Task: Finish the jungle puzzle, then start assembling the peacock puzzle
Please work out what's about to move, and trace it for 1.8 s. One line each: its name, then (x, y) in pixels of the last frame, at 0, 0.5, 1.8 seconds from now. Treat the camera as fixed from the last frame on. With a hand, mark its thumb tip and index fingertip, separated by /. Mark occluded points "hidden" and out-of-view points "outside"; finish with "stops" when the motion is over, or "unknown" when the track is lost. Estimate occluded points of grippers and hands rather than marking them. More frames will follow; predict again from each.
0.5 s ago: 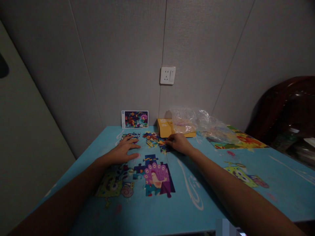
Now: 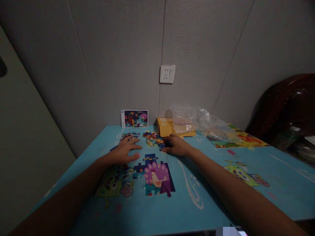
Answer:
left hand: (139, 156)/(142, 149) (139, 156)/(142, 149) (132, 144)/(130, 138)

